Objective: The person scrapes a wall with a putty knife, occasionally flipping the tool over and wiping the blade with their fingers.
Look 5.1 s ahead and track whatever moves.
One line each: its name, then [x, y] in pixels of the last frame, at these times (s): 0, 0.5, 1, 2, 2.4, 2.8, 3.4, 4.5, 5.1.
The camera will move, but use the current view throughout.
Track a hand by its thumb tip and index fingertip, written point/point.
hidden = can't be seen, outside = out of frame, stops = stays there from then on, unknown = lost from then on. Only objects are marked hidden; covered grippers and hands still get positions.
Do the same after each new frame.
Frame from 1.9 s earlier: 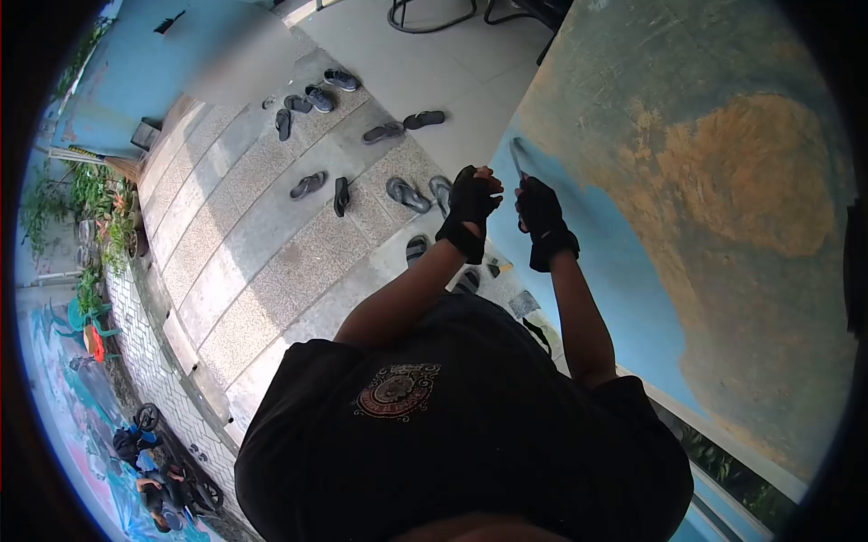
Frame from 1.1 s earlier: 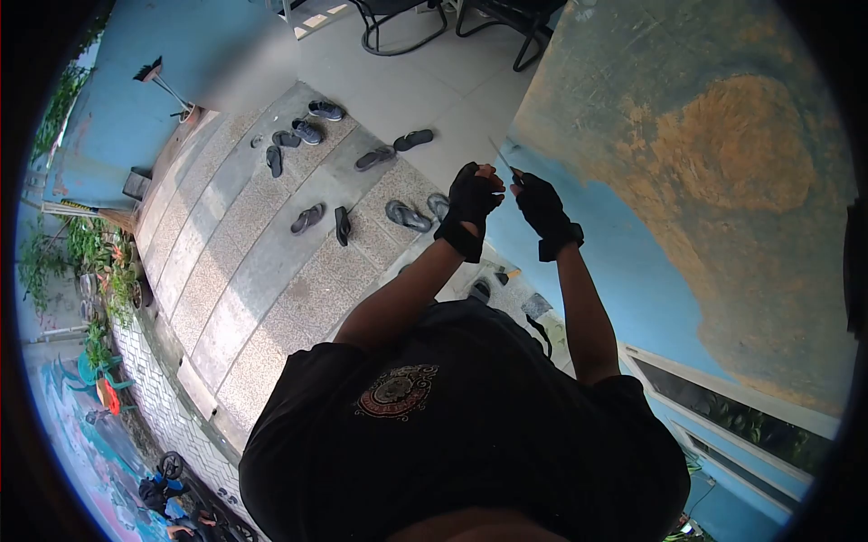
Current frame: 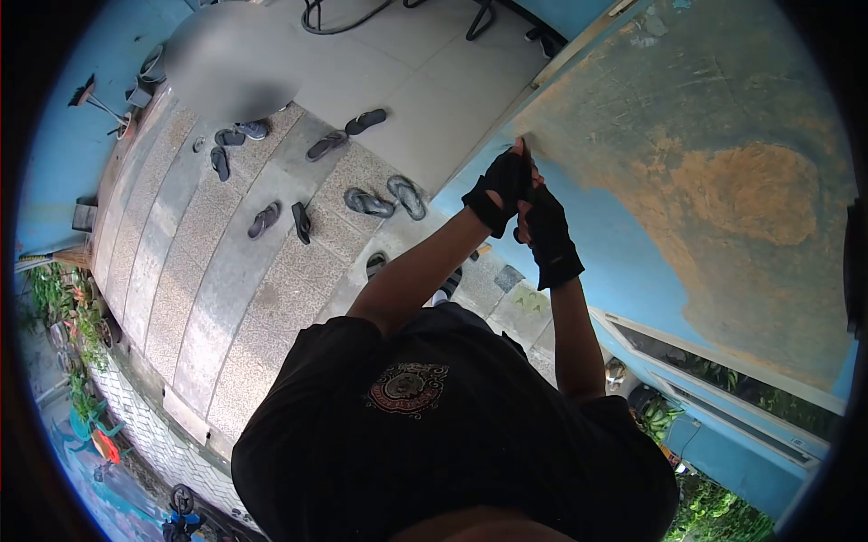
metal putty knife with dark handle: [526, 169] [518, 154] [515, 154] [543, 228] [506, 296] [448, 367] [473, 436] [369, 384] [416, 343]
left hand: [515, 137]/[530, 162] [500, 132]/[514, 154] [497, 132]/[514, 153] [529, 218]/[524, 195] [506, 318]/[497, 265] [465, 390]/[446, 342] [474, 445]/[477, 439] [359, 355]/[349, 342] [412, 339]/[428, 344]
right hand: [520, 201]/[522, 192] [515, 193]/[517, 169] [516, 191]/[517, 163] [546, 261]/[541, 225] [501, 326]/[504, 291] [444, 385]/[443, 364] [461, 448]/[465, 423] [382, 415]/[382, 394] [413, 381]/[419, 362]

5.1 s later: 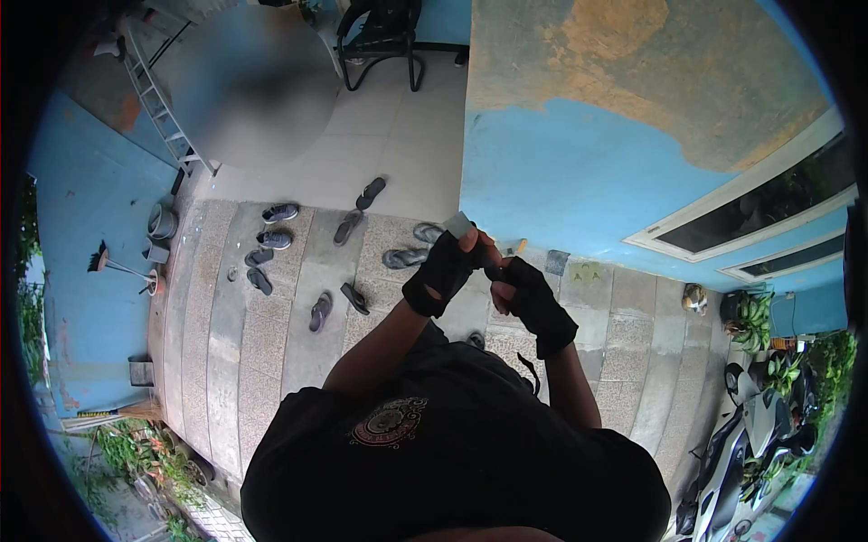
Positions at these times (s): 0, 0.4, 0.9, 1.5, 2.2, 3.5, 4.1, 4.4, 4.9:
metal putty knife with dark handle: [479, 245] [472, 179] [478, 128] [495, 123] [489, 121] [486, 121] [488, 124] [481, 123] [481, 125]
left hand: [471, 232]/[488, 242] [461, 146]/[480, 169] [473, 111]/[487, 123] [477, 113]/[491, 117] [471, 110]/[488, 117] [466, 110]/[483, 117] [471, 112]/[487, 117] [464, 115]/[479, 119] [463, 115]/[480, 119]
right hand: [495, 286]/[492, 271] [481, 209]/[480, 191] [494, 145]/[489, 139] [510, 149]/[507, 139] [504, 151]/[499, 140] [498, 149]/[494, 138] [503, 150]/[500, 144] [496, 152]/[491, 142] [495, 148]/[491, 135]

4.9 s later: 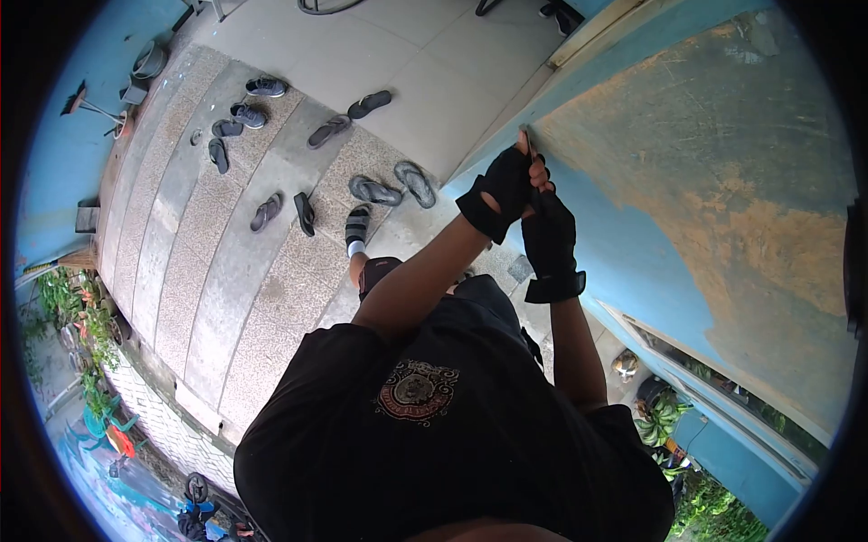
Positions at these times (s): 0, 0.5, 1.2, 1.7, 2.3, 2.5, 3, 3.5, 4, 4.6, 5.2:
metal putty knife with dark handle: [530, 163] [504, 172] [507, 183] [553, 178] [555, 169] [549, 167] [542, 159] [548, 160] [543, 160] [552, 160] [550, 165]
left hand: [514, 132]/[534, 155] [497, 169]/[511, 184] [499, 178]/[503, 184] [538, 143]/[559, 170] [534, 140]/[557, 164] [530, 139]/[552, 162] [525, 137]/[548, 162] [532, 138]/[554, 165] [526, 135]/[548, 160] [531, 136]/[553, 160] [535, 139]/[557, 165]
right hand: [528, 206]/[534, 185] [500, 209]/[511, 177] [495, 216]/[510, 186] [552, 212]/[552, 189] [553, 211]/[548, 212] [549, 210]/[546, 212] stops

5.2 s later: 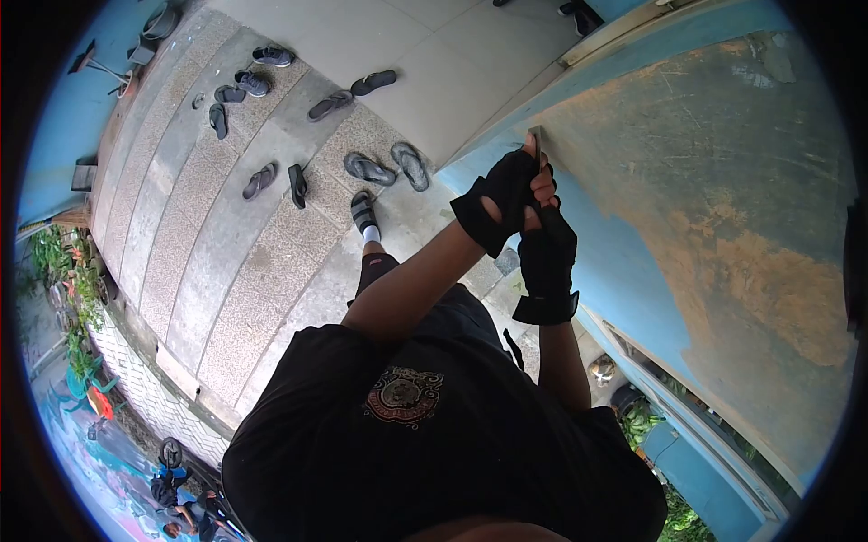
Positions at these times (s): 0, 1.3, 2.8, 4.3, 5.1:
metal putty knife with dark handle: [538, 165] [540, 166] [519, 253] [432, 487] [392, 514]
left hand: [526, 137]/[545, 167] [526, 133]/[542, 162] [477, 225]/[487, 210] [422, 484]/[427, 482] [395, 522]/[391, 516]
right hand: [529, 208]/[529, 207] [531, 206]/[531, 202] [510, 290]/[522, 253] [425, 495]/[436, 480] [379, 508]/[392, 509]

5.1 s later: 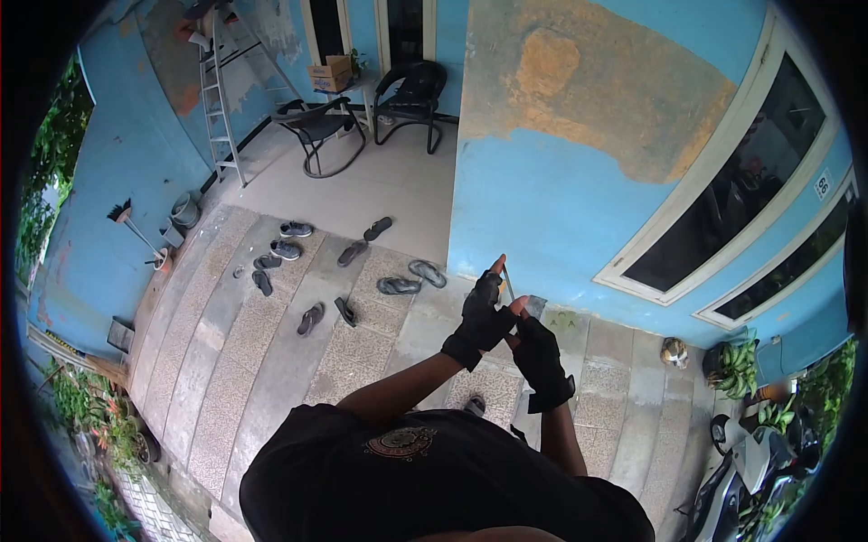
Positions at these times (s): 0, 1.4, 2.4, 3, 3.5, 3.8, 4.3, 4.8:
metal putty knife with dark handle: [513, 295] [497, 277] [459, 159] [508, 140] [524, 147] [503, 142] [490, 147] [532, 142]
left hand: [522, 303]/[503, 260] [501, 283]/[494, 241] [466, 159]/[455, 146] [513, 140]/[495, 119] [529, 145]/[512, 123] [505, 143]/[488, 116] [478, 145]/[472, 129] [525, 156]/[517, 160]
right hand: [507, 336]/[514, 308] [494, 315]/[496, 289] [460, 189]/[460, 175] [511, 168]/[511, 155] [529, 175]/[528, 158] [509, 173]/[507, 151] [494, 168]/[492, 148] [541, 162]/[534, 142]

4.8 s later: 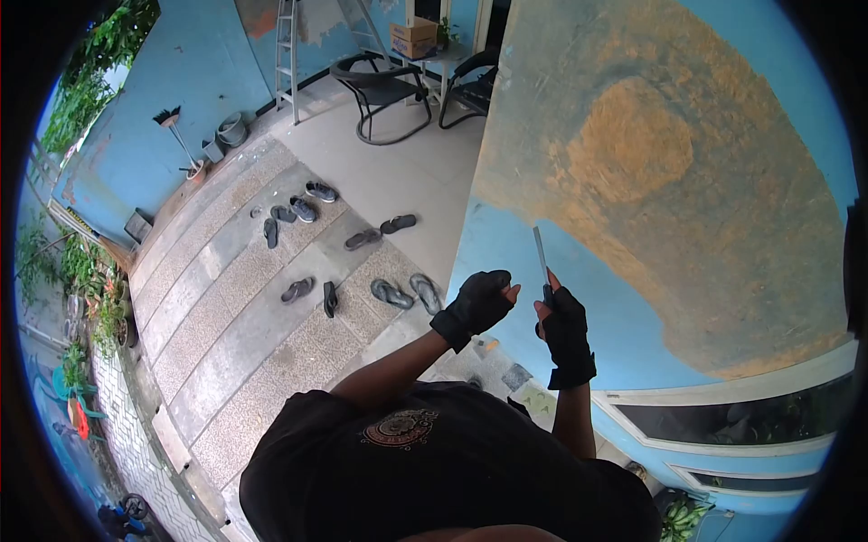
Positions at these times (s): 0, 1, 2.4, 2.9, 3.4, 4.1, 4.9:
metal putty knife with dark handle: [544, 268] [571, 284] [522, 251] [506, 241] [509, 244] [543, 252] [534, 233]
left hand: [519, 289]/[502, 292] [554, 296]/[554, 286] [513, 236]/[516, 235] [507, 239]/[510, 239] [504, 243]/[508, 244] [536, 242]/[550, 258] [522, 216]/[532, 235]
right hand: [538, 308]/[548, 270] [569, 312]/[571, 282] [523, 264]/[518, 255] [518, 262]/[510, 253] [522, 268]/[515, 257] [546, 284]/[544, 262] [535, 271]/[534, 252]

